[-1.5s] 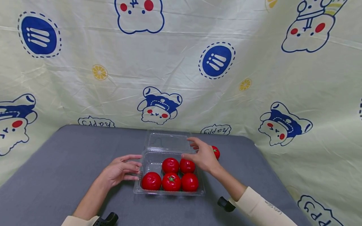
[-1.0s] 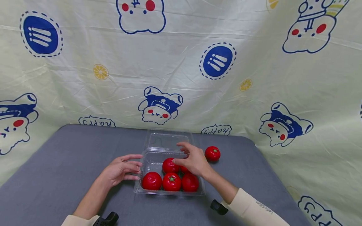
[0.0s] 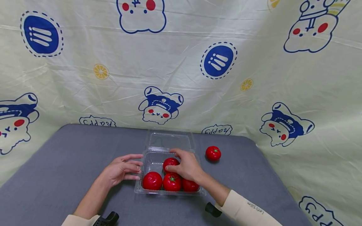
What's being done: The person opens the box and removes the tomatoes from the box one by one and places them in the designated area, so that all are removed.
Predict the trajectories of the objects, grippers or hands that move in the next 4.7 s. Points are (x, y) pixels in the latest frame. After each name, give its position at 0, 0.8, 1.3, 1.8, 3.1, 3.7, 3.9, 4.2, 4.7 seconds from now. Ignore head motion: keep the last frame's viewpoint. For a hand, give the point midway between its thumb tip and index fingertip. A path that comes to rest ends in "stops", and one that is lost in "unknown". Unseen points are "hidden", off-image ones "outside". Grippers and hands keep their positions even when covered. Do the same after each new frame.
red tomato: (171, 166) (171, 166) (171, 165) (170, 165) (170, 161) (171, 156) (171, 155) (173, 155) (175, 155)
right hand: (175, 158) (173, 161) (173, 162) (173, 162) (173, 157) (174, 151) (175, 150) (177, 150) (179, 153)

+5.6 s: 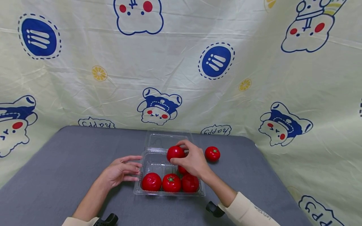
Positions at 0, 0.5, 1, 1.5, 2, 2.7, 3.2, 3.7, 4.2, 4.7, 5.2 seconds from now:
red tomato: (176, 154) (177, 154) (176, 154) (178, 155) (178, 155) (179, 153) (180, 152) (184, 152) (193, 149) (206, 147) (220, 145)
right hand: (180, 152) (181, 150) (180, 152) (182, 153) (181, 151) (182, 150) (184, 149) (188, 148) (197, 146) (210, 144) (224, 141)

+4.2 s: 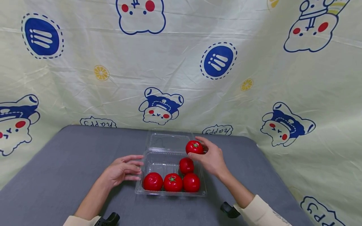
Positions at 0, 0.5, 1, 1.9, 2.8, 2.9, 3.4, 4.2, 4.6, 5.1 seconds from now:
red tomato: (195, 149) (207, 147) (221, 145) (232, 150) (230, 155) stops
right hand: (199, 146) (211, 144) (226, 141) (236, 146) (235, 151) (235, 151) (234, 151) (234, 152) (235, 151) (238, 145)

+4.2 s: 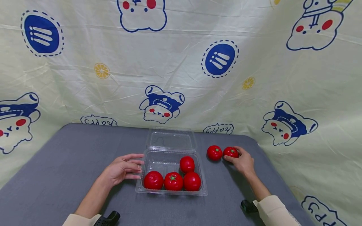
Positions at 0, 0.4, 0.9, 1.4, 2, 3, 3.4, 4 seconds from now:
right hand: (235, 151) (236, 150) (239, 144) (223, 144) (207, 147) (195, 155) (196, 158) (193, 160)

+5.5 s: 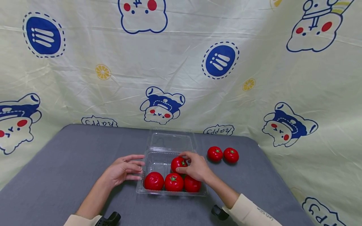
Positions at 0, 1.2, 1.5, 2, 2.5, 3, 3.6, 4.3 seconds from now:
red tomato: (179, 165) (178, 165) (178, 165) (179, 164) (182, 162) (189, 157) (201, 155) (212, 161)
right hand: (184, 162) (182, 162) (182, 161) (182, 160) (184, 158) (191, 153) (203, 150) (214, 156)

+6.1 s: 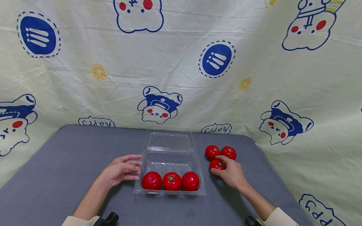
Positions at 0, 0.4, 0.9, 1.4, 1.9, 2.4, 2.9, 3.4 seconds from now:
right hand: (220, 163) (220, 164) (220, 164) (220, 163) (220, 158) (214, 153) (200, 153) (182, 158)

